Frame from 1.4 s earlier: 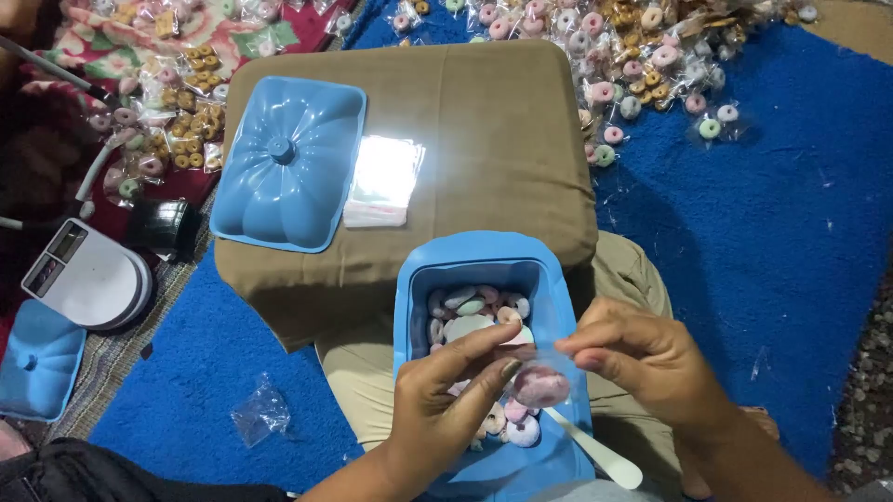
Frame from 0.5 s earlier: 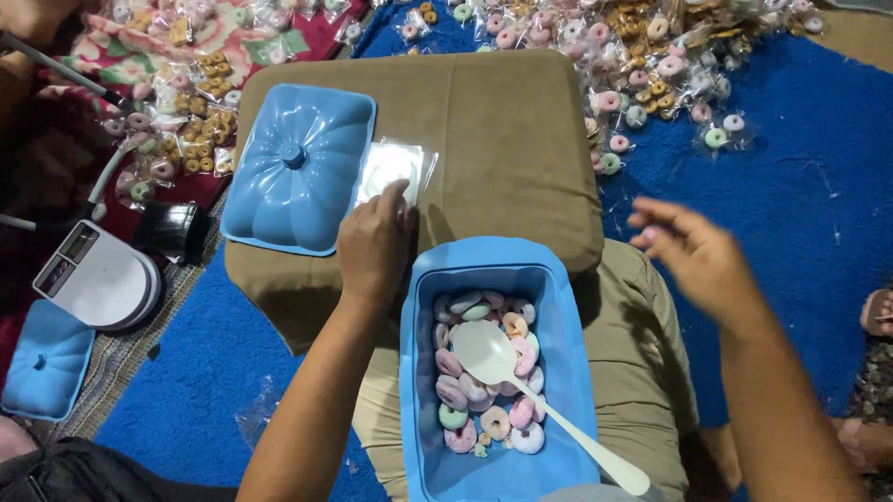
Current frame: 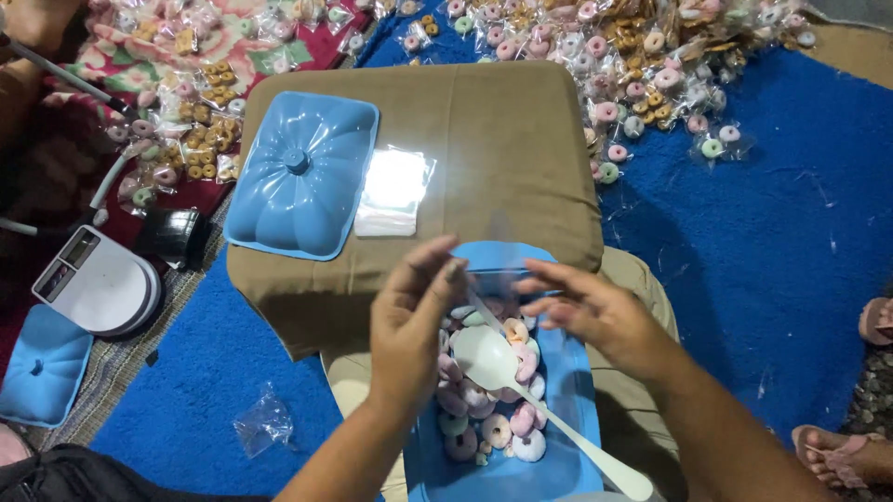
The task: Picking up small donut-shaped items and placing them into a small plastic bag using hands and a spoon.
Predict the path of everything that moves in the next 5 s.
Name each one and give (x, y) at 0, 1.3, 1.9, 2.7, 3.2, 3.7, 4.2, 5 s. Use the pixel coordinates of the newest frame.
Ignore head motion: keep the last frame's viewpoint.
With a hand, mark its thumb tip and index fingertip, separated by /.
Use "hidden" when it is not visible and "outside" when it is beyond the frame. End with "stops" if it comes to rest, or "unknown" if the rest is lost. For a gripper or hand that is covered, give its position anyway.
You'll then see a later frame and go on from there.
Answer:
white plastic spoon: (543, 409) (551, 373) (550, 323) (530, 366) (526, 336) (547, 342) (557, 337) (534, 354)
small clear plastic bag: (481, 279) (433, 323) (367, 294) (406, 314) (409, 313) (417, 317) (417, 316) (389, 303)
left hand: (452, 273)/(453, 240) (407, 310)/(396, 304) (388, 313)/(383, 306) (385, 308)/(389, 312) (392, 307)/(394, 310) (396, 305)/(402, 302) (396, 308)/(401, 307) (390, 305)/(392, 307)
right hand: (555, 311)/(531, 263) (620, 424)/(592, 387) (624, 380)/(592, 354) (618, 442)/(580, 407) (579, 410)/(543, 378) (581, 291)/(570, 317) (626, 285)/(606, 307) (611, 387)/(593, 378)

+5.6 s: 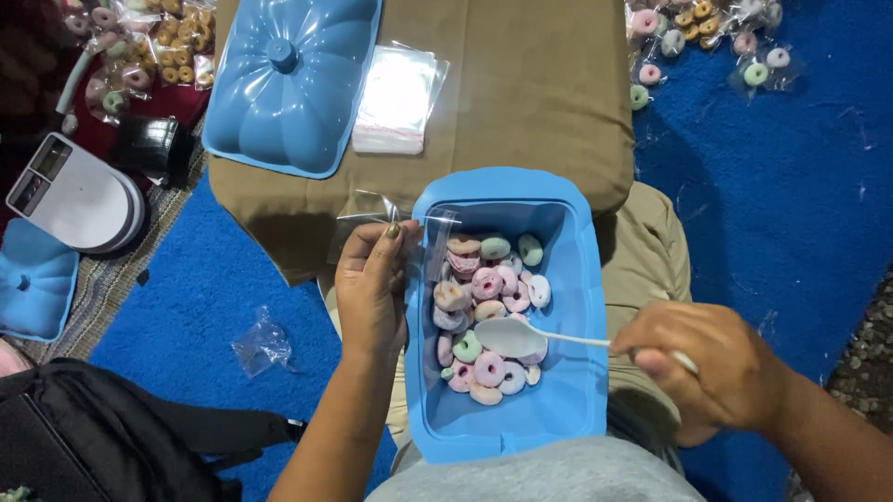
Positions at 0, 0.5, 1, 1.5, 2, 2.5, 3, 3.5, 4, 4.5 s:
white plastic spoon: (572, 339) (557, 363) (601, 344) (573, 347) (538, 381) (566, 307) (552, 265) (565, 349) (565, 261) (571, 254)
right hand: (648, 358)/(619, 350) (603, 422)/(604, 405) (676, 402)/(666, 392) (623, 417)/(613, 392) (564, 466)/(581, 447) (612, 375)/(608, 356) (597, 348)/(589, 313) (632, 434)/(608, 394) (602, 345)/(597, 319) (611, 322)/(606, 299)

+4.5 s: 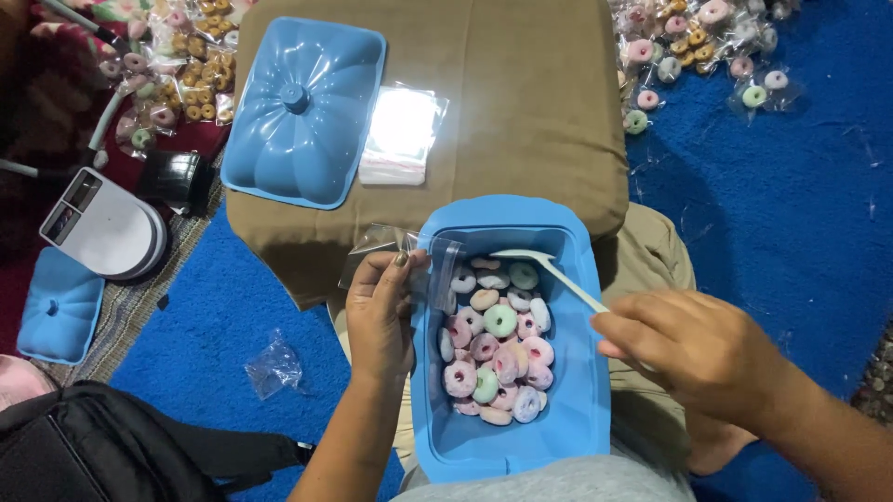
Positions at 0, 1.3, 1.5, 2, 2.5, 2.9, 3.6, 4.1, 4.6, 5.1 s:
white plastic spoon: (565, 280) (599, 277) (598, 281) (668, 291) (699, 313) (691, 367) (694, 336) (696, 322) (672, 321) (519, 298)
small clear plastic bag: (402, 261) (401, 257) (408, 265) (444, 271) (484, 296) (502, 321) (512, 328) (483, 292) (434, 274) (399, 273)
pale purple mini donut: hidden (486, 278) (487, 293) (525, 301) (546, 304) (544, 328) (519, 334) (486, 301) (428, 280) (388, 276)
left hand: (402, 261)/(409, 262) (418, 261)/(423, 267) (426, 266)/(425, 273) (446, 291)/(462, 285) (471, 320)/(487, 267) (498, 314)/(505, 301) (498, 307)/(506, 293) (461, 279)/(473, 265) (422, 272)/(426, 253) (377, 268)/(382, 249)
right hand: (606, 347)/(600, 324) (732, 240)/(691, 256) (733, 233)/(691, 255) (845, 246)/(773, 269) outside/(822, 294) (827, 463)/(779, 407) unknown

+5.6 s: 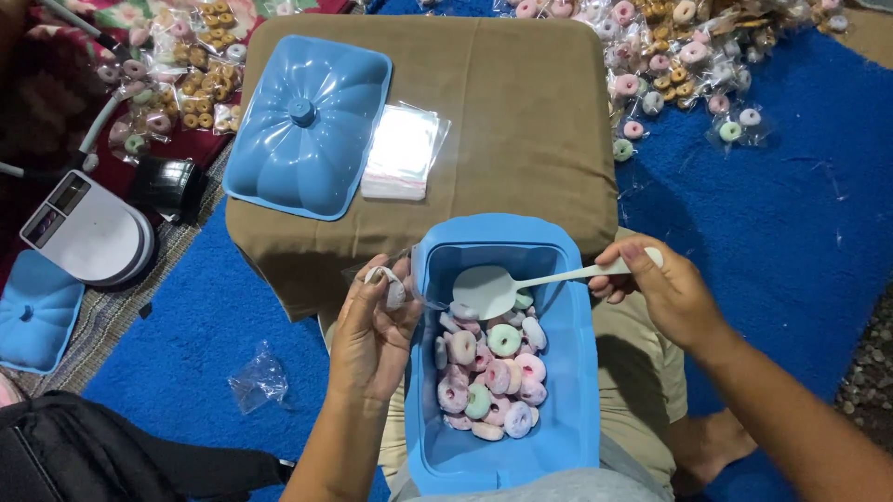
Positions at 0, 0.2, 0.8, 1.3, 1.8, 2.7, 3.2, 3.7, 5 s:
white plastic spoon: (551, 278) (549, 276) (555, 276) (535, 385) stops
small clear plastic bag: (398, 284) (398, 285) (404, 277) (512, 323) (524, 313) (515, 329) (522, 348) (498, 327) (512, 323)
pale purple mini donut: (386, 287) (388, 287) (390, 284) (490, 326) (521, 335) (512, 348) (523, 361) (497, 344) (510, 344)
thin adhesive backing strip: hidden hidden hidden hidden hidden hidden (501, 325) (706, 262) hidden
left hand: (376, 278)/(380, 259) (378, 279)/(383, 260) (386, 277)/(387, 252) (500, 321)/(509, 278) (508, 340)/(509, 292) (493, 320)/(498, 298) (514, 340)/(517, 300) (469, 322)/(468, 286) (476, 312)/(486, 287)
right hand: (624, 243)/(597, 261) (631, 240)/(600, 258) (625, 292)/(600, 292) (583, 336)/(563, 304) (560, 322)/(555, 310) (562, 329)/(558, 321) (524, 310)/(522, 293) (754, 252)/(754, 249) (558, 316)/(547, 287)

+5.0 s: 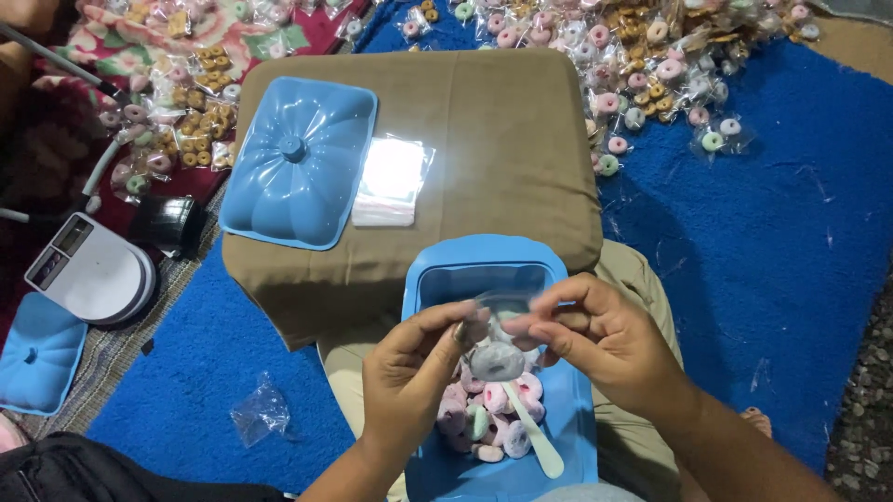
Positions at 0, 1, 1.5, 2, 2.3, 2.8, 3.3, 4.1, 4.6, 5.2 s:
white plastic spoon: (512, 395) (512, 395) (512, 395) (512, 395) (512, 395) (512, 395) (512, 395) (512, 338) (528, 314) (544, 299)
small clear plastic bag: (498, 342) (509, 363) (520, 387) (663, 154) hidden hidden hidden hidden hidden hidden
pale purple mini donut: (497, 363) (509, 377) (520, 398) (658, 156) hidden hidden hidden hidden hidden hidden
small clear plastic bag: hidden hidden hidden hidden (397, 174) (458, 235) (505, 333) (381, 297) (378, 296) (378, 303)
left hand: (462, 333)/(471, 308) (485, 354)/(469, 313) (495, 380)/(485, 329) (382, 296)/(382, 270) (403, 213)/(395, 194) (468, 248)/(479, 242) (510, 354)/(503, 297) (385, 300)/(380, 291) stops
right hand: (542, 333)/(531, 304) (576, 351)/(536, 334) (559, 374)/(545, 365) (711, 166)/(709, 136) (634, 218)/(623, 190) (586, 318)/(555, 288) (530, 339)/(505, 306) (589, 405)/(553, 388) (573, 362)/(557, 336) (629, 271)/(603, 280)

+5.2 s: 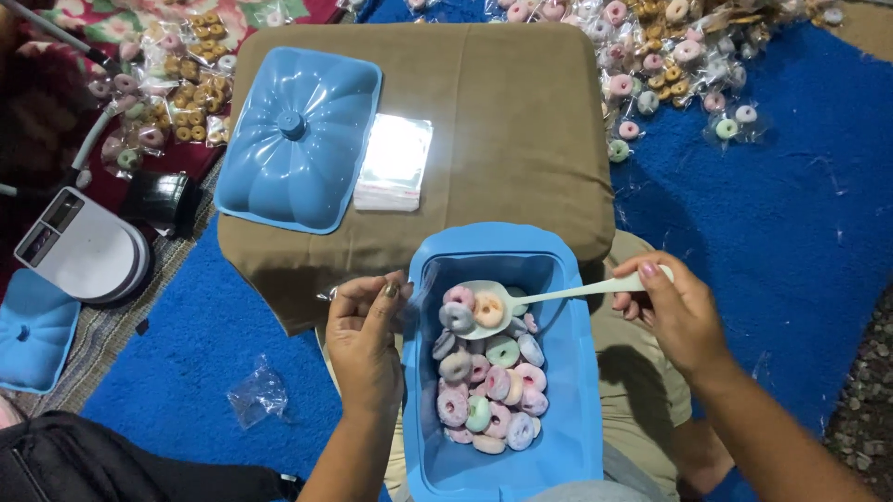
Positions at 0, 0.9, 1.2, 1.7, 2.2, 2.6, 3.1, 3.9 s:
white plastic spoon: (558, 294) (554, 311) (566, 313) (579, 297) (678, 319) (674, 317) (675, 351) (691, 339)
small clear plastic bag: (382, 293) (380, 280) (382, 280) (395, 292) (440, 289) (457, 297) (461, 306) (472, 310)
mint green mini donut: (502, 351) (502, 351) (500, 352) (478, 322) (523, 326) (515, 311) (516, 323) (501, 318)
left hand: (391, 289)/(380, 284) (385, 287)/(380, 283) (389, 285)/(378, 275) (408, 294)/(408, 292) (446, 293)/(447, 290) (462, 307)/(464, 312) (474, 313)/(479, 319) (473, 310)/(489, 302)
right hand: (645, 265)/(616, 273) (626, 295)/(600, 301) (631, 259)/(605, 281) (718, 252)/(675, 263) (878, 290)/(806, 298) (852, 299)/(784, 305) (824, 396)/(756, 353) (820, 363)/(783, 355)

